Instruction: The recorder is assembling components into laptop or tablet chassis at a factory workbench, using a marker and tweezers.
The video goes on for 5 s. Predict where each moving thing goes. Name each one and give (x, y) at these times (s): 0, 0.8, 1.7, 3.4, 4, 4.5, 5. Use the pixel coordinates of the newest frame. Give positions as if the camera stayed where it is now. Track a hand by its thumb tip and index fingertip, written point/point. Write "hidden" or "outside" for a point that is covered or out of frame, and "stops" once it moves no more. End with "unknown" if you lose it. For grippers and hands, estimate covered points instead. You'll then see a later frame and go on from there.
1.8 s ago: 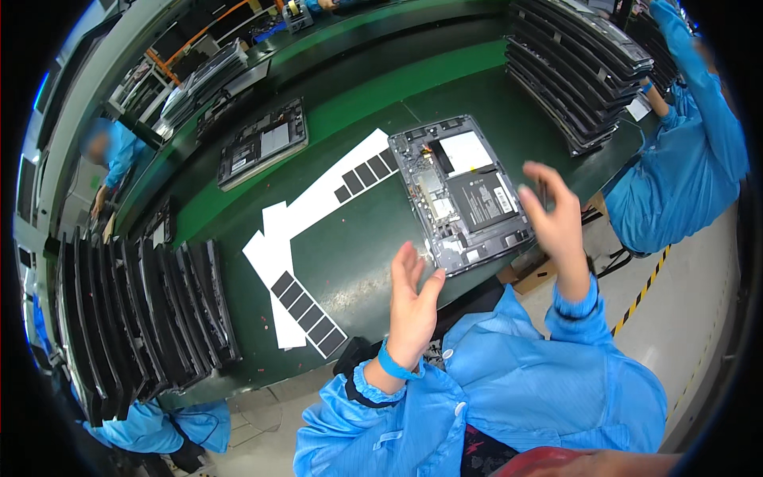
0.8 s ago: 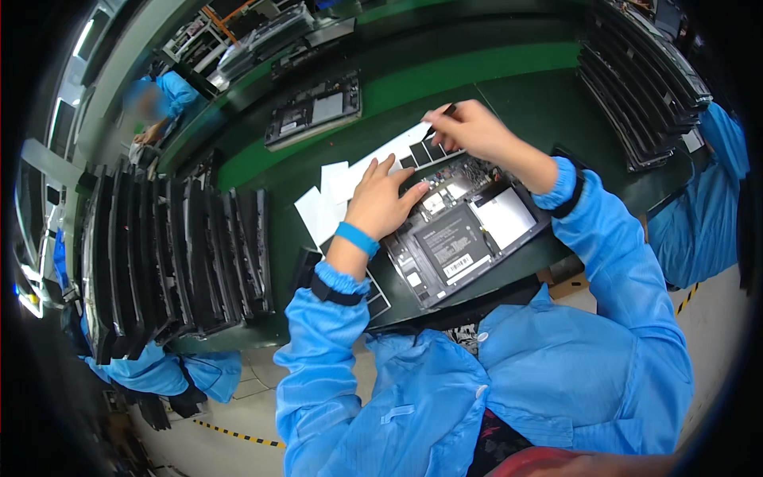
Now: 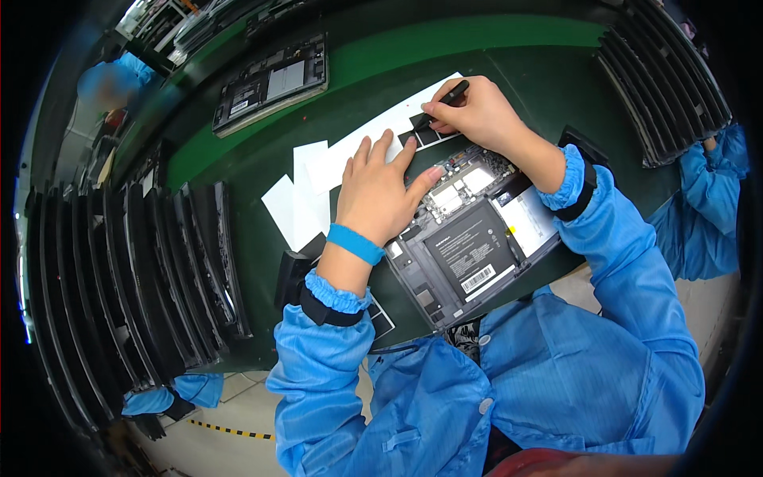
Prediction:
black tweezers: (440, 106) (444, 103) (492, 92) (497, 132) (497, 193) (502, 162) (344, 185)
narrow dark adhesive strip: (407, 136) (409, 135) hidden (464, 172) (461, 171) (461, 171) hidden
left hand: (434, 172)/(408, 142) (433, 172)/(409, 142) (424, 155)/(403, 141) (451, 169)/(427, 190) (401, 287)/(379, 244) (394, 291)/(379, 247) (346, 256)/(312, 237)
right hand: (427, 106)/(433, 109) (431, 100)/(434, 106) (481, 92)/(474, 94) (487, 132)/(485, 133) (504, 198)/(475, 186) (512, 182)/(489, 156) (329, 194)/(338, 196)

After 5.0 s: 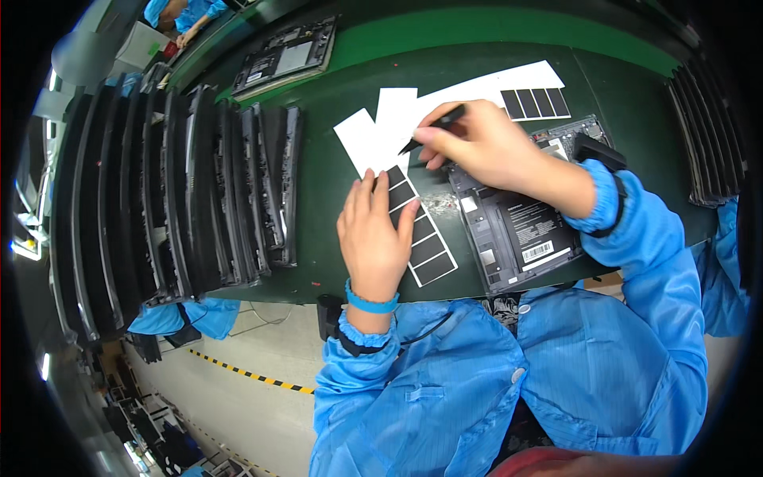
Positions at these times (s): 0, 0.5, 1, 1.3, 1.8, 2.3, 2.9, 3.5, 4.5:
black tweezers: (433, 129) (418, 139) (418, 140) (418, 146) (539, 125) (544, 145) (549, 135) (546, 138) (414, 137)
black adhesive patch: (395, 174) (395, 174) (395, 174) (395, 175) (492, 149) (503, 174) (505, 166) (504, 168) hidden
left hand: (411, 202)/(380, 176) (415, 200)/(383, 171) (416, 200)/(385, 170) (414, 199)/(385, 170) (436, 214)/(427, 192) (519, 267)/(526, 220) (519, 264)/(528, 218) (519, 265)/(527, 219) (405, 196)/(372, 171)
right hand: (419, 132)/(422, 139) (408, 140)/(411, 138) (410, 142)/(410, 139) (408, 151)/(405, 148) (530, 117)/(522, 118) (540, 137)/(529, 142) (549, 126)/(538, 130) (548, 129)/(538, 131) (403, 140)/(407, 137)

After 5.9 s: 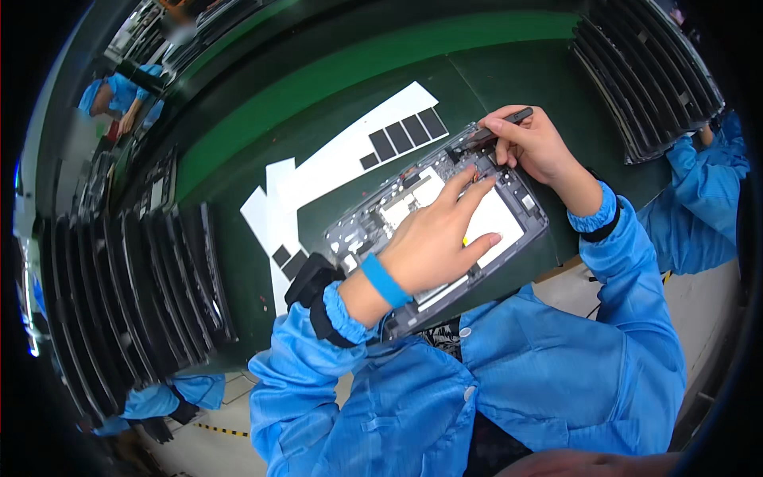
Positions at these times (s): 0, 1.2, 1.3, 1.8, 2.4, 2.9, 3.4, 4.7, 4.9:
open tablet chassis with battery: (436, 227) (436, 227) (436, 227) (436, 220) (312, 49) (245, 98) stops
open tablet chassis with battery: hidden hidden hidden hidden hidden hidden (644, 22) hidden (696, 58)
black tweezers: (495, 130) (496, 127) (501, 117) (537, 173) (397, 19) outside hidden hidden hidden
left hand: (489, 237)/(487, 182) (484, 243)/(486, 191) (479, 237)/(482, 181) (388, 336)/(353, 294) (359, 306)/(345, 281) (346, 302)/(326, 285) (671, 141)/(657, 82) unknown
right hand: (492, 122)/(482, 125) (495, 125)/(481, 123) (504, 111)/(485, 110) (527, 193)/(528, 159) (382, 19)/(385, 7) (471, 18)/outside (694, 69)/(703, 73) unknown

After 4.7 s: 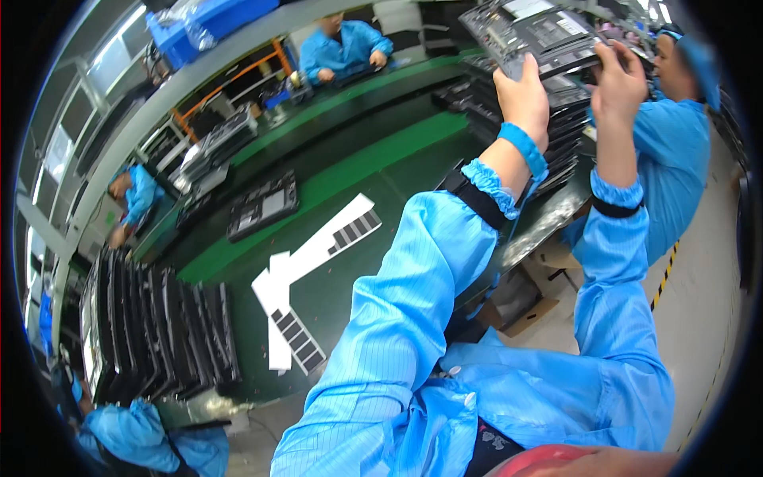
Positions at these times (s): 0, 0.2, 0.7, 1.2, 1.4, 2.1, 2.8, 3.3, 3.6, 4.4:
open tablet chassis with battery: (533, 32) (480, 99) (379, 289) (384, 293) stops
black tweezers: hidden (583, 96) (437, 241) (363, 221) (365, 222) (365, 219) (397, 228) (396, 233) (396, 233) (398, 227)
narrow dark adhesive strip: (338, 242) (338, 242) (338, 242) (338, 242) (338, 242) (337, 240) (371, 250) (374, 255) stops
left hand: (525, 57)/(518, 57) (411, 94)/(413, 88) (332, 288)/(328, 278) (355, 269)/(346, 250) (364, 275)/(348, 249) (366, 271)/(347, 246) (362, 261)/(362, 267) (368, 257)/(362, 271) stops
right hand: (597, 42)/(608, 41) (582, 133)/(581, 117) (430, 254)/(425, 242) (352, 218)/(356, 224) (357, 220)/(362, 226) (356, 217)/(357, 218) (389, 228)/(387, 231) stops

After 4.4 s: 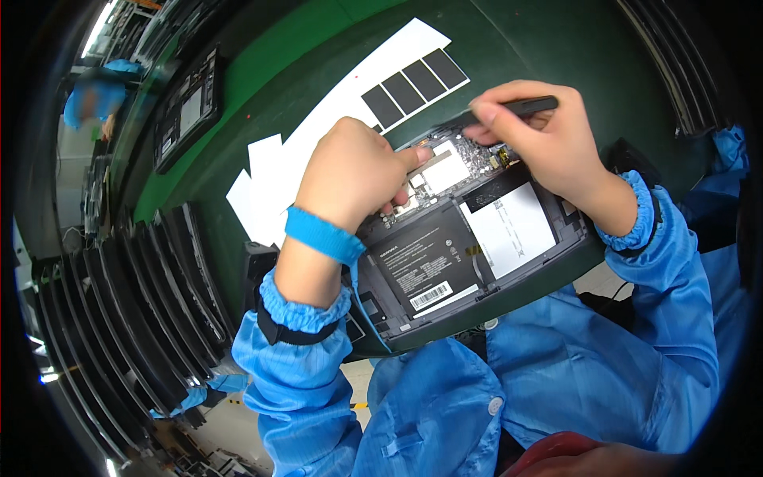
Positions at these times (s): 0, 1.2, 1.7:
black tweezers: (498, 113) (287, 205) (289, 212)
left hand: (429, 152)/(401, 182) (330, 263)/(280, 240) (329, 261)/(281, 239)
right hand: (481, 115)/(472, 111) (274, 214)/(283, 208) (278, 222)/(280, 213)

